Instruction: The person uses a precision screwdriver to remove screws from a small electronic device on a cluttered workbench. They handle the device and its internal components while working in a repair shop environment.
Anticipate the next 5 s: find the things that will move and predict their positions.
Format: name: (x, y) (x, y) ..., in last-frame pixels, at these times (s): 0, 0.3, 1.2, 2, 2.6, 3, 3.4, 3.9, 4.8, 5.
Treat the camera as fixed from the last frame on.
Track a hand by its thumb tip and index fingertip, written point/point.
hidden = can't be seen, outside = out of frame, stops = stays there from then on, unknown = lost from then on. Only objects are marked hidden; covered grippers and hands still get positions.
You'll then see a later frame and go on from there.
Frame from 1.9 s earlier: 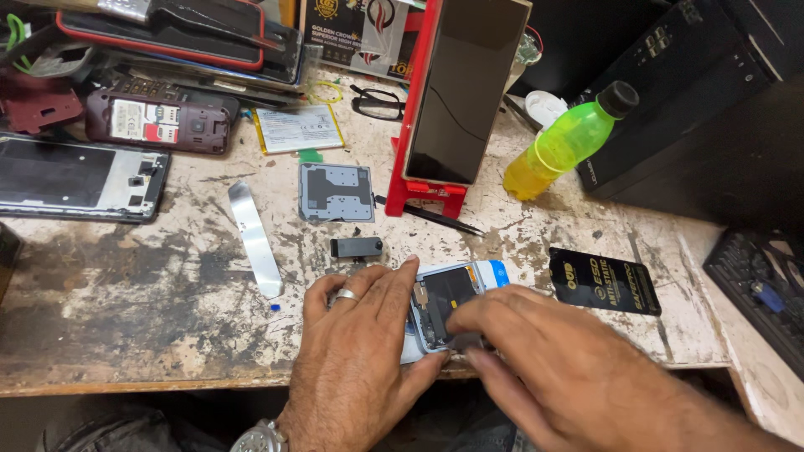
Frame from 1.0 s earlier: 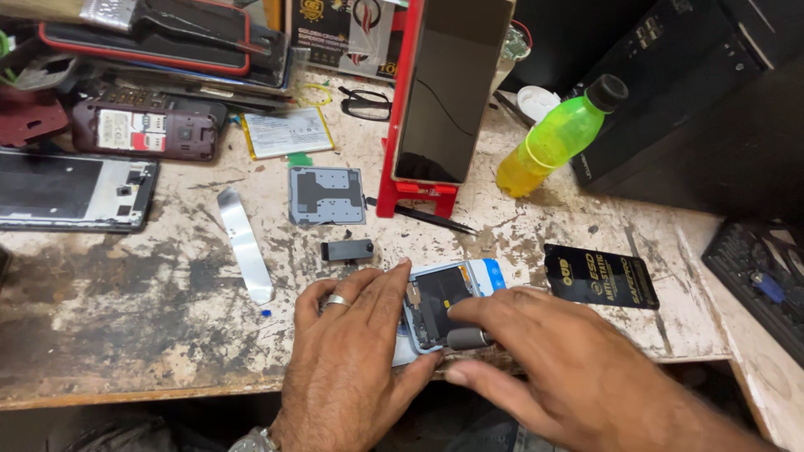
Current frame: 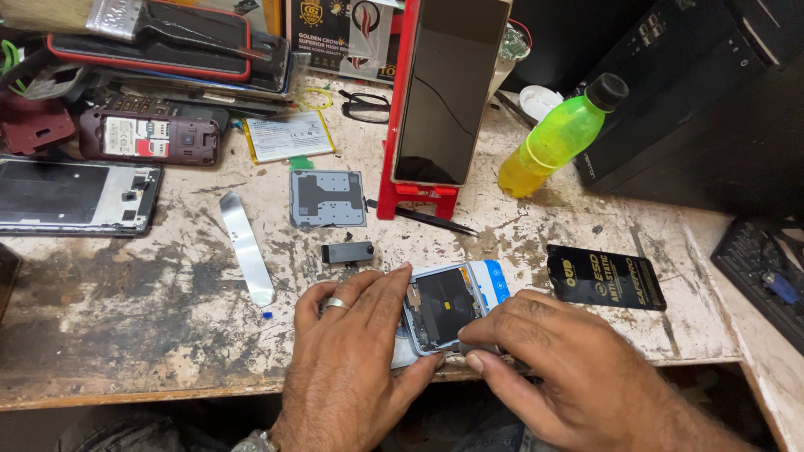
silver precision screwdriver: (477, 349) (474, 348) (459, 354) (474, 345) (492, 335) (486, 344) (489, 345) (482, 349) (478, 347) (476, 346)
left hand: (432, 361)/(399, 270) (431, 363)/(398, 270) (432, 363)/(398, 267) (432, 363)/(402, 265) (435, 366)/(411, 276) (429, 369)/(416, 289) (429, 367)/(423, 299) (424, 363)/(417, 303) stops
right hand: (478, 368)/(470, 338) (478, 370)/(469, 338) (477, 378)/(452, 338) (475, 360)/(464, 322) (508, 358)/(484, 326) (492, 365)/(479, 341) (498, 367)/(481, 343) (489, 368)/(475, 344) (485, 370)/(472, 340) (481, 369)/(469, 339)

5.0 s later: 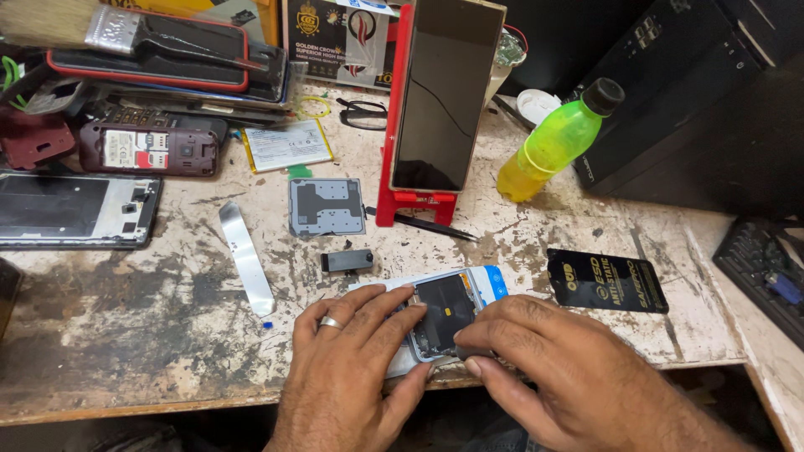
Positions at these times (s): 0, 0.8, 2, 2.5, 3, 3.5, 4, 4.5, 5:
silver precision screwdriver: (474, 353) (474, 349) (475, 342) (474, 347) (545, 328) (591, 326) (577, 329) (559, 318) (561, 315)
opened light blue phone with black battery: (443, 313) (443, 312) (442, 310) (444, 310) (451, 309) (455, 304) (458, 297) (454, 295) (463, 295)
left hand: (422, 371)/(414, 304) (422, 369)/(412, 306) (416, 369)/(408, 309) (419, 367)/(412, 307) (415, 372)/(418, 350) (447, 383)/(421, 363) (471, 363)/(434, 340) (472, 344)/(434, 338) (435, 343)/(438, 323)
right hand: (479, 376)/(467, 346) (480, 379)/(471, 343) (473, 369)/(464, 310) (473, 373)/(465, 340) (541, 356)/(534, 319) (593, 349)/(586, 320) (574, 349)/(565, 322) (550, 336)/(542, 313) (552, 327)/(549, 306)

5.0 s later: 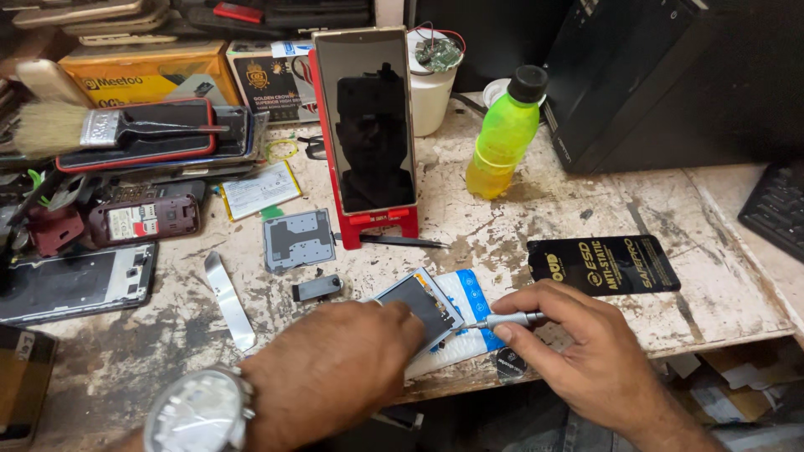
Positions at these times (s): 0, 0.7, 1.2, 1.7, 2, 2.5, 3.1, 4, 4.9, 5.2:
silver precision screwdriver: (513, 320) (497, 305) (471, 338) (426, 358) (421, 360) (409, 358) (393, 354) (414, 356) (431, 353) (428, 355)
opened light blue phone with black battery: (417, 313) (400, 317) (402, 319) (407, 327) (410, 326) (403, 329) (399, 330) (402, 331) (407, 327) (409, 325)
left hand: (384, 366)/(389, 345) (250, 239)/(256, 232) (407, 382)/(343, 292) (392, 382)/(353, 299) (394, 382)/(353, 303) (389, 384)/(350, 301) (384, 384)/(343, 303) (386, 385)/(349, 307) (390, 387)/(376, 326) (390, 386)/(378, 330)
right hand: (503, 334)/(502, 312) (491, 320)/(491, 302) (464, 353)/(461, 326) (427, 377)/(422, 350) (423, 380)/(419, 355) (425, 400)/(403, 368) (389, 378)/(371, 325) (419, 374)/(412, 336) (439, 374)/(423, 345) (430, 376)/(420, 347)

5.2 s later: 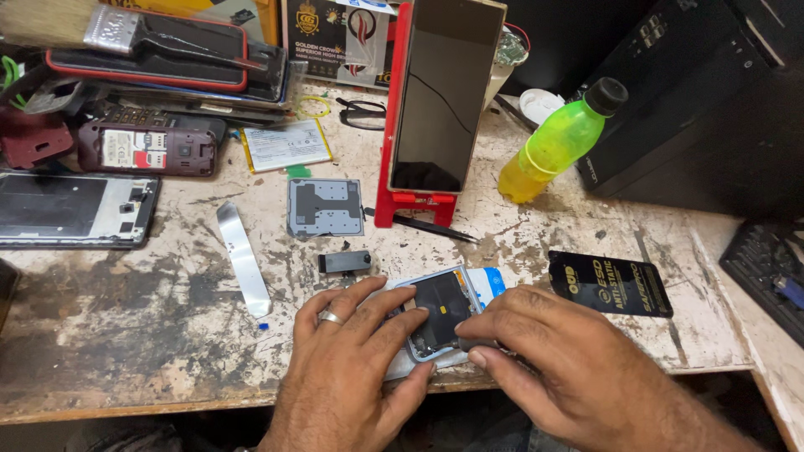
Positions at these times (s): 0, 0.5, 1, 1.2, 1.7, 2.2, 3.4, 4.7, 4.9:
silver precision screwdriver: (477, 344) (477, 346) (476, 346) (476, 346) (474, 346) (471, 343) (525, 327) (582, 343) (584, 338)
opened light blue phone with black battery: (440, 311) (439, 312) (438, 312) (439, 311) (439, 310) (437, 311) (446, 306) (468, 296) (466, 298)
left hand: (425, 370)/(417, 312) (422, 370)/(415, 312) (422, 371)/(414, 313) (423, 370)/(415, 312) (422, 370)/(415, 312) (423, 368)/(415, 312) (415, 370)/(419, 354) (431, 351)/(435, 331) (425, 355)/(432, 333)
right hand: (479, 365)/(468, 335) (480, 368)/(468, 337) (478, 370)/(467, 339) (478, 370)/(468, 337) (479, 369)/(468, 336) (471, 371)/(467, 328) (546, 364)/(527, 328) (597, 367)/(581, 345) (587, 359)/(572, 337)

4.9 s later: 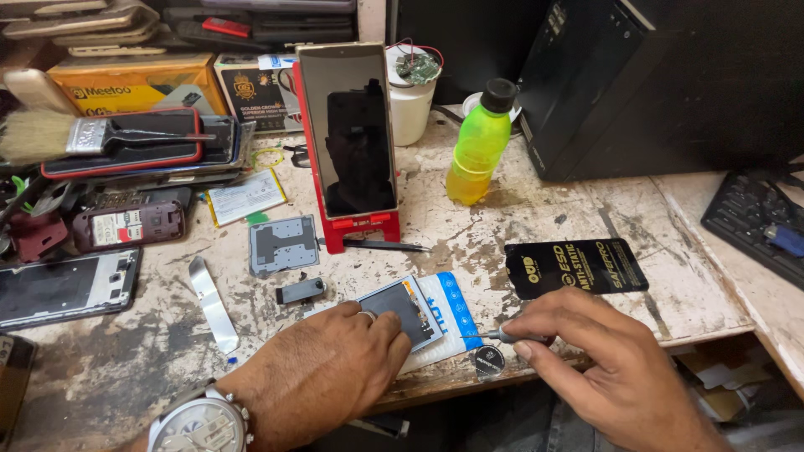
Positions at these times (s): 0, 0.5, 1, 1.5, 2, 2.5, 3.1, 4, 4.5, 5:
silver precision screwdriver: (521, 336) (513, 330) (509, 332) (511, 340) (520, 359) (515, 343) (453, 372) (384, 328) (381, 340) (385, 328)
opened light blue phone with black battery: (400, 315) (387, 323) (387, 322) (392, 316) (397, 315) (392, 320) (386, 325) (374, 329) (367, 329) (367, 330)
left hand: (362, 375)/(370, 353) (347, 355)/(341, 339) (343, 389)/(359, 372) (353, 376)/(364, 356) (368, 367)/(372, 349) (362, 352)/(354, 341) (370, 384)/(334, 308) (372, 383)/(332, 303) (366, 383)/(330, 305) (367, 379)/(330, 304)
right hand: (526, 357)/(510, 337) (518, 346)/(506, 327) (515, 348)/(501, 330) (519, 359)/(505, 339) (529, 378)/(518, 359) (517, 362)/(511, 335) (443, 387)/(447, 359) (386, 343)/(362, 324) (388, 342)/(357, 328) (382, 332)/(363, 327)

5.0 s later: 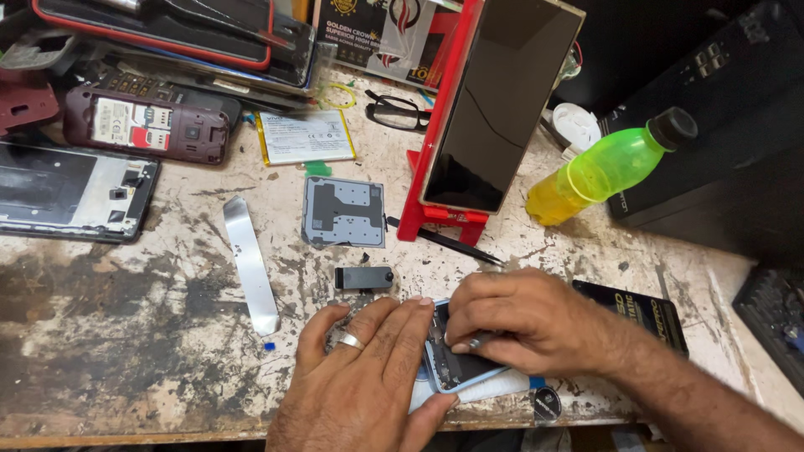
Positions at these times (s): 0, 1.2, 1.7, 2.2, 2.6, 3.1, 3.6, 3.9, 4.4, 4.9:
silver precision screwdriver: (475, 344) (459, 386) (471, 368) (485, 346) (455, 384) (469, 395) (468, 377) (443, 390) (466, 379) (462, 366)
opened light blue phone with black battery: (456, 343) (455, 335) (435, 354) (448, 336) (441, 338) (435, 344) (444, 342) (438, 339) (438, 351) (442, 345)
left hand: (443, 397)/(417, 300) (436, 397)/(412, 293) (447, 398)/(405, 275) (431, 393)/(390, 264) (431, 397)/(402, 266) (437, 399)/(405, 267) (439, 394)/(403, 267) (425, 401)/(402, 265) (437, 397)/(402, 272) (434, 398)/(402, 273)
right hand: (467, 346)/(450, 336) (473, 363)/(454, 328) (465, 362)/(453, 330) (454, 340)/(447, 314) (462, 365)/(448, 346) (459, 367)/(465, 343) (482, 355)/(448, 320) (467, 371)/(452, 332) (461, 354)/(463, 334) (462, 354)/(436, 331)

